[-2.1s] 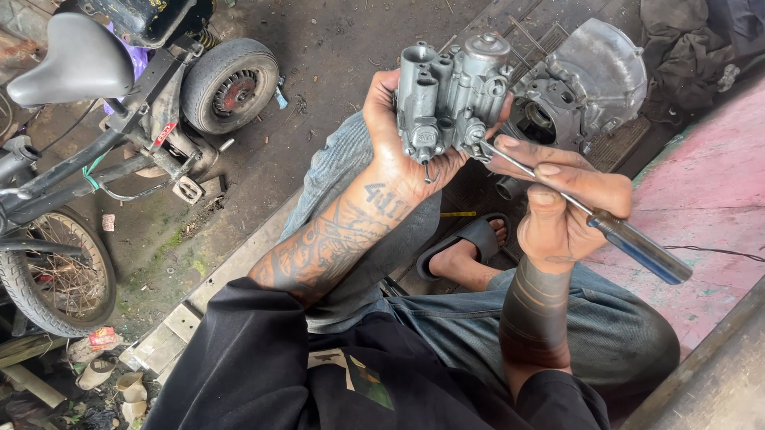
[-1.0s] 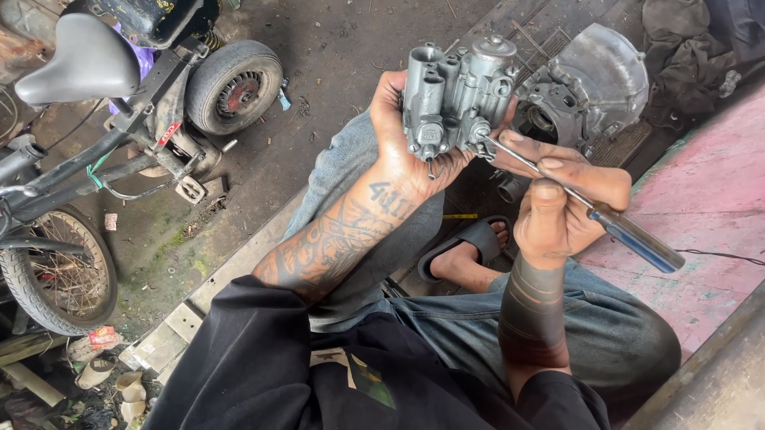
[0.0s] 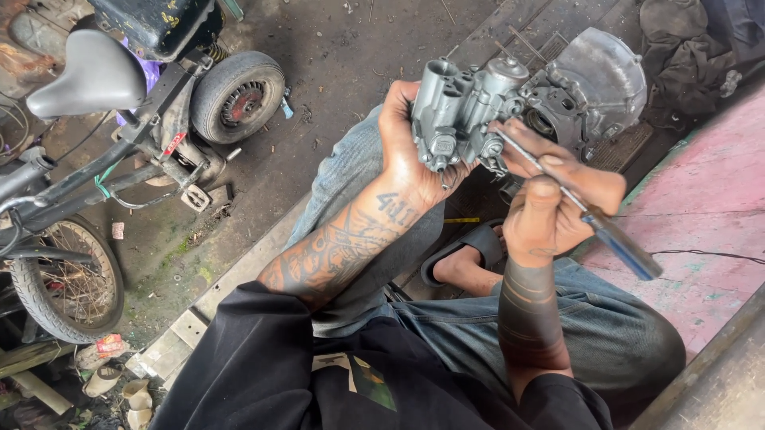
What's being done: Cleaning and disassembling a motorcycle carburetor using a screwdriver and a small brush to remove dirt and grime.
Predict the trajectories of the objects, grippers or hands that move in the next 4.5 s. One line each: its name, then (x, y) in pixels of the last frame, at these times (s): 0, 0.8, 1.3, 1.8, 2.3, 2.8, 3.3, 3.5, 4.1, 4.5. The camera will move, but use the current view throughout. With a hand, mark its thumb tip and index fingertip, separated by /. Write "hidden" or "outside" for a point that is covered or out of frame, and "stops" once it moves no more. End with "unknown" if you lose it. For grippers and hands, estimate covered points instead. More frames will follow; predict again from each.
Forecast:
silver metal carburetor: (467, 112) (466, 108) (465, 109) (470, 106) (470, 109) (465, 118) (478, 137) (478, 136) (486, 147) (482, 148)
blue-handled screwdriver: (580, 203) (597, 213) (595, 214) (561, 205) (651, 195) (621, 193) (561, 215) (556, 211) (551, 228) (542, 239)
left hand: (422, 85)/(460, 86) (417, 82)/(479, 76) (416, 84)/(489, 75) (420, 80)/(464, 80) (420, 77)/(467, 78) (409, 76)/(448, 80) (430, 90)/(484, 91) (430, 90)/(484, 91) (436, 84)/(499, 99) (430, 100)/(491, 102)
right hand: (545, 181)/(570, 166) (552, 189)/(584, 180) (547, 195)/(578, 180) (520, 180)/(542, 169) (595, 172)/(617, 159) (544, 180)/(572, 171) (505, 168)/(520, 165) (495, 164)/(510, 163) (494, 177)/(506, 176) (490, 183)/(501, 183)

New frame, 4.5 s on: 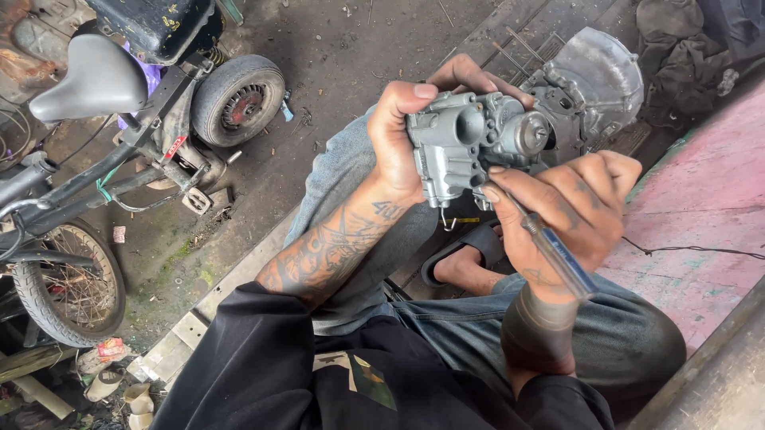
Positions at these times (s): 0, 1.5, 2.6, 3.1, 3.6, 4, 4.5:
silver metal carburetor: (476, 143) (510, 214) (508, 210) (505, 205) (497, 155) (484, 122) (484, 121)
blue-handled screwdriver: (538, 232) (670, 287) (695, 234) (653, 197) (668, 223) (610, 174) (584, 149)
left hand: (422, 97)/(483, 97) (480, 234)/(566, 115) (480, 228)/(559, 92) (484, 215)/(537, 62) (466, 130)/(529, 70) (447, 80)/(506, 54) (451, 81)/(496, 56)
right hand: (485, 178)/(495, 178) (579, 246)/(585, 236) (627, 210)/(638, 209) (568, 176)/(587, 172) (590, 174)/(603, 170) (544, 156)/(569, 150) (526, 135)/(537, 126)

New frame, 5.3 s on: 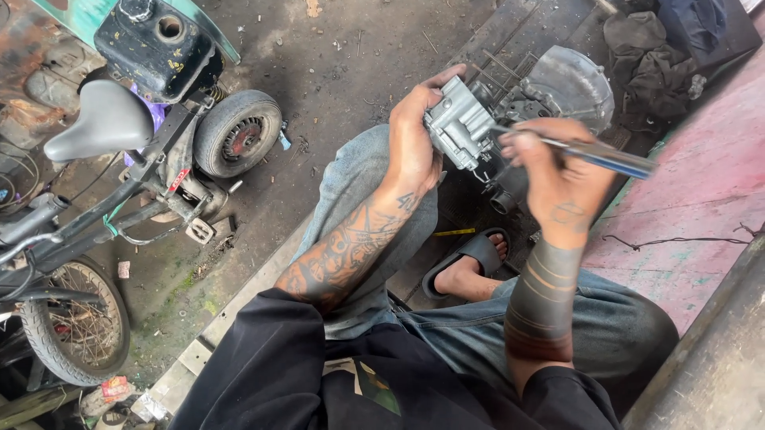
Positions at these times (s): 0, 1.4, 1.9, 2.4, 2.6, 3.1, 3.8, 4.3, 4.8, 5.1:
silver metal carburetor: (464, 123) (466, 128) (460, 127) (454, 130) (461, 141) (477, 164) stops
blue-handled screwdriver: (570, 147) (559, 141) (556, 147) (578, 156) (584, 156) (582, 187) (555, 174) (566, 178) (566, 180) (556, 179)
left hand: (432, 98)/(461, 76) (438, 103)/(467, 79) (428, 89)/(463, 81) (393, 75)/(460, 90) (409, 82)/(477, 106) (450, 101)/(502, 132) (450, 93)/(499, 136) stops
right hand: (523, 137)/(530, 125) (506, 135)/(508, 129) (508, 136)/(515, 126) (520, 132)/(534, 128) (521, 143)/(535, 140) (510, 160)/(514, 150) (495, 156)/(504, 148) (501, 155)/(516, 150) (499, 158)/(517, 153) (492, 157)/(510, 154)

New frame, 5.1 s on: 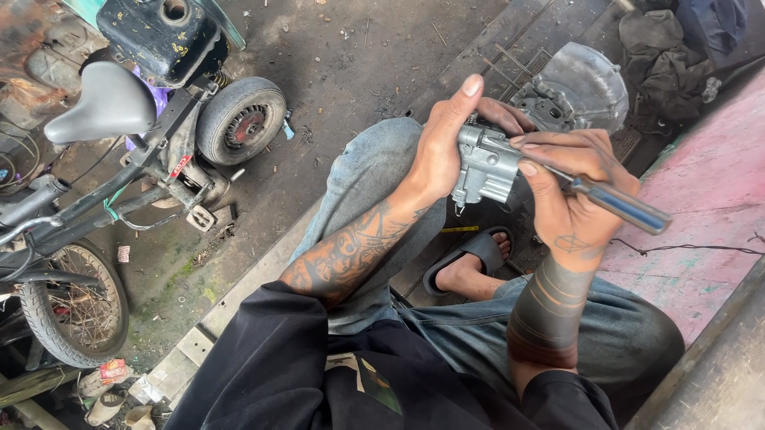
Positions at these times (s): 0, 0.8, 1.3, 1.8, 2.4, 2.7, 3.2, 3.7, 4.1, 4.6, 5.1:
silver metal carburetor: (489, 164) (488, 167) (484, 177) (488, 162) (484, 161) (478, 142) (465, 111) (477, 132) (473, 136) (482, 151) (482, 152)
blue-handled screwdriver: (577, 183) (576, 179) (558, 185) (589, 216) (534, 235) (579, 205) (597, 176) (551, 193) (535, 213) (546, 225) (521, 225)
left hand: (468, 86)/(515, 135) (471, 85)/(514, 140) (470, 92)/(518, 150) (452, 73)/(513, 134) (448, 73)/(507, 128) (416, 64)/(482, 97) (411, 70)/(458, 61) (423, 92)/(476, 78) (419, 98)/(473, 87) (430, 114)/(485, 102) (432, 119)/(486, 105)
right hand: (510, 157)/(530, 154) (512, 163)/(530, 157) (500, 161)/(515, 157) (533, 167)/(549, 168) (513, 163)/(507, 162) (510, 173)/(537, 174) (530, 162)/(566, 155) (497, 165)/(522, 165) (479, 185)/(498, 169) (489, 200)/(505, 186) (483, 193)/(488, 181)

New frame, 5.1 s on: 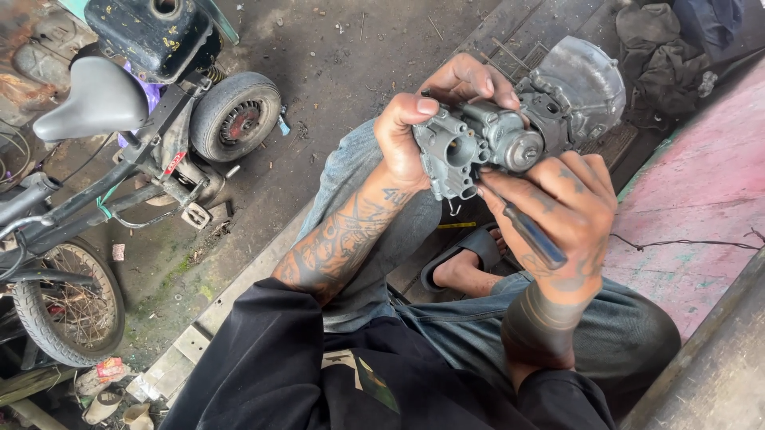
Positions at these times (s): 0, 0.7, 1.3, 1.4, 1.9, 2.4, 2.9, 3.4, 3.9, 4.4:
silver metal carburetor: (477, 145) (486, 161) (484, 160) (483, 159) (483, 160) (483, 163) (482, 164) (462, 132) (469, 146) (470, 145)
blue-handled screwdriver: (518, 219) (659, 218) (632, 229) (619, 227) (621, 229) (623, 230) (616, 228) (673, 208) (656, 202) (651, 215)
left hand: (426, 112)/(480, 97) (444, 140)/(515, 72) (445, 138)/(513, 60) (446, 139)/(513, 59) (446, 141)/(517, 61) (448, 142)/(521, 72) (448, 144)/(521, 74) (404, 90)/(472, 38) (416, 103)/(487, 48) (415, 102)/(489, 48)
right hand: (479, 186)/(483, 174) (600, 203)/(623, 186) (571, 199)/(587, 186) (560, 198)/(573, 184) (560, 196)/(572, 183) (561, 198)/(574, 185) (554, 199)/(567, 185) (618, 189)/(627, 174) (594, 177)/(615, 175) (585, 185)/(605, 183)

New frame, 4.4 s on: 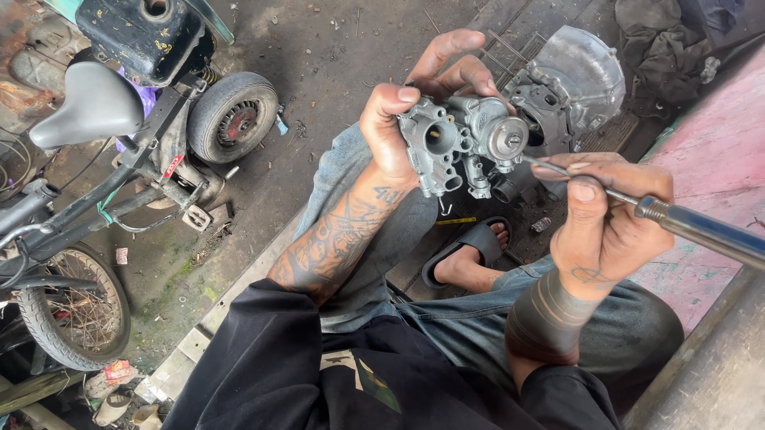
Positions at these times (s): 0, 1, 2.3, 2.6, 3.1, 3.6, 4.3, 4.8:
silver metal carburetor: (463, 141) (465, 143) (464, 142) (459, 120) (456, 114) (451, 111) (459, 108) (458, 106)
blue-handled screwdriver: (648, 207) (650, 208) (653, 200) (638, 212) (576, 195) (552, 171) (542, 175) (542, 174)
left hand: (405, 99)/(478, 41) (411, 103)/(481, 43) (410, 101)/(480, 42) (408, 83)/(469, 47) (406, 81)/(465, 53) (400, 83)/(445, 66) (410, 84)/(446, 76) (408, 83)/(443, 77)
right hand: (580, 178)/(600, 175) (581, 182)/(598, 174) (583, 175)/(600, 167) (578, 182)/(601, 167) (518, 156)/(537, 148) (502, 138)/(514, 121) (499, 138)/(505, 122) (501, 138)/(505, 120)

